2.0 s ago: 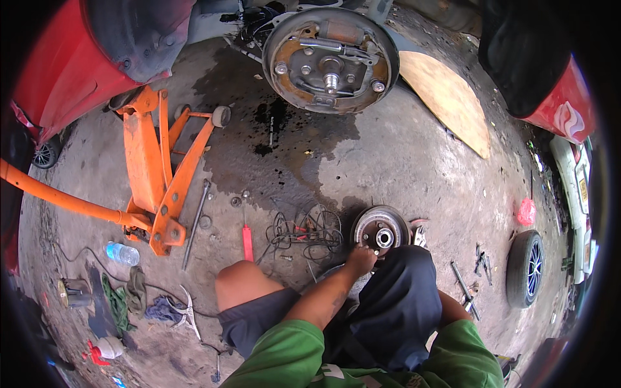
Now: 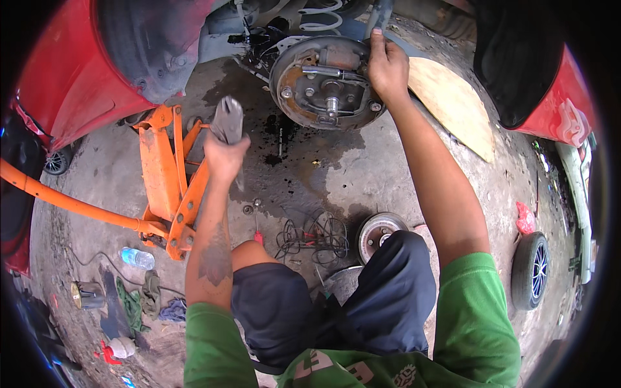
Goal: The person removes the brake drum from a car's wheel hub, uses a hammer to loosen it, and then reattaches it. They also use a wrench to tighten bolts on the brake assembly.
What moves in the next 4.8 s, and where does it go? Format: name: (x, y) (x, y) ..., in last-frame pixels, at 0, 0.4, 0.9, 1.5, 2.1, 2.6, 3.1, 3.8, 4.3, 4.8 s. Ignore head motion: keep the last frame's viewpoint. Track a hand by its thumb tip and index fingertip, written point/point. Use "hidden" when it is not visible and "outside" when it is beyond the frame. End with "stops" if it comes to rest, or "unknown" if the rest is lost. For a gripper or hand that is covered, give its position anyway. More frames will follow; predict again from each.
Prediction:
metal locking pliers: (229, 131) (253, 80) (239, 100) (248, 103) (340, 185) (347, 185) (351, 180) (337, 191) (305, 173) (324, 209)
left hand: (248, 136)/(230, 124) (254, 90)/(231, 76) (261, 100)/(237, 93) (260, 107)/(241, 102) (349, 172)/(345, 176) (358, 166)/(355, 170) (362, 166)/(358, 169) (342, 174)/(340, 176) (316, 154)/(313, 158) (326, 213)/(318, 208)
right hand: (373, 34)/(369, 53) (389, 28)/(369, 44) (390, 30)/(368, 42) (391, 30)/(368, 44) (386, 29)/(370, 46) (389, 31)/(367, 44) (389, 29)/(371, 42) (394, 30)/(374, 43) (393, 31)/(377, 44) (397, 45)/(376, 57)

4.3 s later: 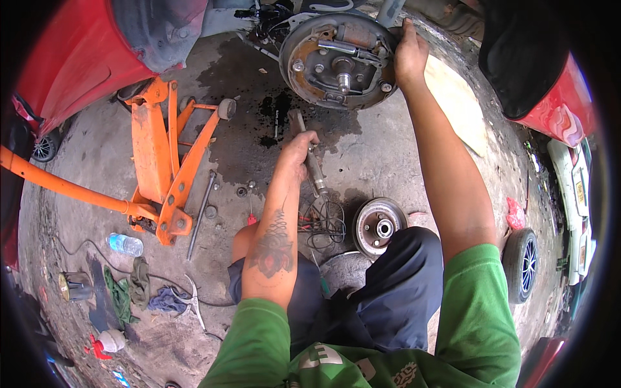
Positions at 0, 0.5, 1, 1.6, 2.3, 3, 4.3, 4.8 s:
metal locking pliers: (310, 155) (323, 195) (321, 211) (319, 228) stops
round brake drum with four studs: (380, 227) (380, 227) (380, 227) (378, 231) (377, 196) (361, 92) (339, 93) (344, 83)
left hand: (319, 137)/(316, 141) (324, 199)/(315, 195) (342, 224)/(342, 219) (350, 256)/(352, 247) (343, 175)/(344, 182) (288, 77)/(270, 61) (294, 56)/(290, 46) (310, 47)/(280, 39)
right hand: (405, 22)/(388, 33) (408, 35)/(385, 45) (436, 212)/(441, 205) (384, 264)/(385, 260) (408, 182)/(401, 185) (455, 61)/(421, 63) (386, 53)/(415, 45) (410, 65)/(412, 48)

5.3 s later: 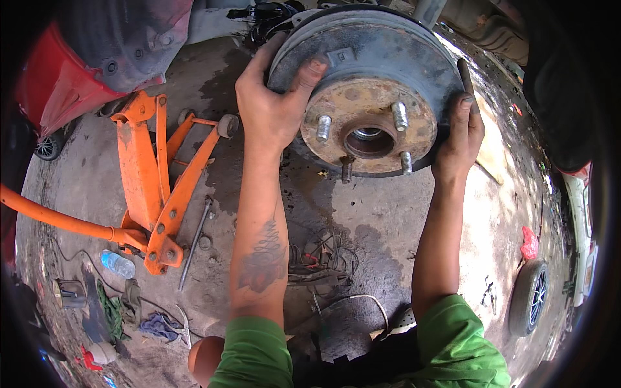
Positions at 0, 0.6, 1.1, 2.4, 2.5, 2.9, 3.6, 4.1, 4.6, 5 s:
round brake drum with four studs: (365, 99) (363, 104) (366, 105) (371, 119) (370, 112) (362, 109) hidden hidden (359, 89) (349, 82)
left hand: (324, 62)/(284, 38) (224, 79)/(237, 69) (246, 75)/(276, 68) (302, 77)/(300, 85) (299, 75)/(294, 88) (257, 78)/(275, 81) (295, 35)/(280, 33) unknown
right hand: (457, 91)/(458, 70) (468, 99)/(458, 68) (478, 51)/(461, 20) unknown

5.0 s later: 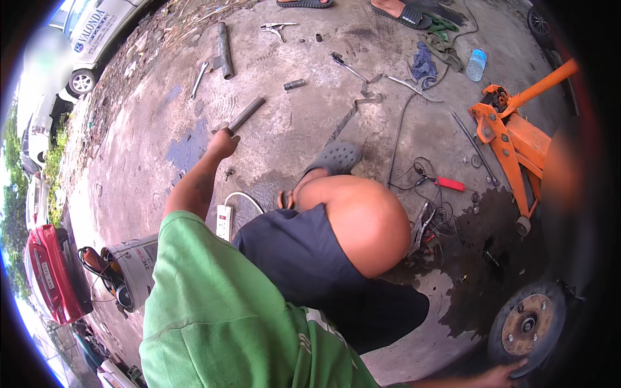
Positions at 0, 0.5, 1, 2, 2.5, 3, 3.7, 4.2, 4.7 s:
round brake drum with four studs: (527, 328) (525, 342) (528, 330) (531, 329) (531, 329) (531, 329) (528, 329) (518, 334) (520, 334)
short sledgehammer with metal handle: (236, 122) (238, 133) (466, 165) (458, 372) (481, 377) (451, 368) (447, 362) (452, 345) (464, 363)
left hand: (240, 139)/(233, 134) (233, 139)/(232, 133) (421, 148)/(431, 143) (487, 337)/(541, 287) (485, 348)/(540, 299) (486, 343)/(539, 300) (484, 334)/(533, 302) (539, 279)/(527, 294) (537, 285)/(529, 298)
right hand: (524, 362)/(531, 369) (522, 376)/outside (515, 359)/(517, 379) (435, 358)/(434, 359) (460, 365)/(463, 372) (435, 364)/(441, 371) (432, 367)/(436, 369) (424, 350)/(430, 351) (449, 364)/(451, 369)

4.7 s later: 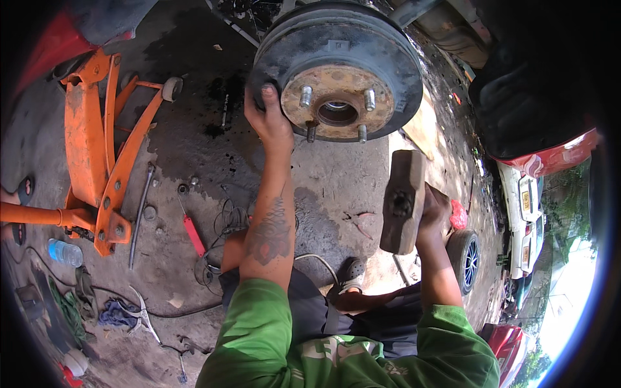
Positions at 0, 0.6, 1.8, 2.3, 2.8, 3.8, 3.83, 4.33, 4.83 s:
round brake drum with four studs: (338, 82) (337, 83) (335, 80) (347, 86) (344, 84) (358, 93) (360, 93) (374, 93) (397, 59)
short sledgehammer with metal handle: (408, 202) (415, 176) (415, 167) (396, 183) (382, 188) (345, 197) (342, 199) (339, 188) (339, 188)
left hand: (255, 89)/(269, 76) (257, 103)/(279, 102) (270, 57)/(261, 59) (359, 19)/(316, 1) (354, 11)/(317, 2) outside outside outside/(282, 0) outside
right hand: (399, 189)/(405, 183) (412, 183)/(422, 181) (424, 184)/(424, 176) (390, 194)/(395, 182) (369, 183)/(375, 174) (341, 203)/(342, 199) (339, 205)/(340, 200) (401, 135)/(395, 103) (376, 119)/(366, 102)

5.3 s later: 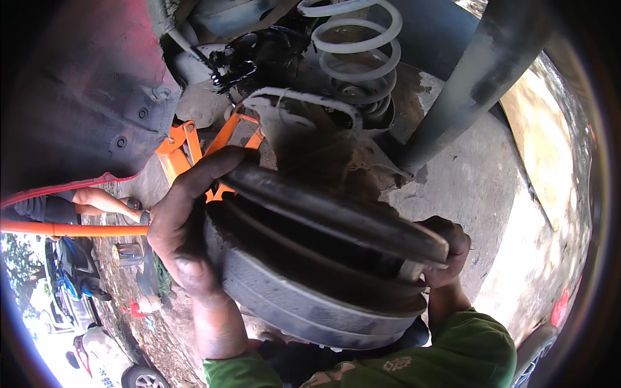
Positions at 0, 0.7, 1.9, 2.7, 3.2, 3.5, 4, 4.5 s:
round brake drum with four studs: (310, 286) (351, 217) (341, 242) (343, 240) (344, 239) (344, 240) (345, 236) (347, 215)
left hand: (182, 262)/(224, 148) (250, 214)/(271, 187) (262, 206)/(306, 173) (273, 200)/(324, 185) (273, 195)/(332, 185) (273, 196)/(323, 196) (263, 198)/(315, 187) (218, 169)/(262, 148)
right hand: (413, 256)/(421, 232) (397, 271)/(431, 241) (268, 194)/(435, 153) (225, 146)/(329, 143) (217, 165)/(320, 160) (217, 156)/(329, 144) (202, 142)/(330, 118) (485, 270)/(465, 241)

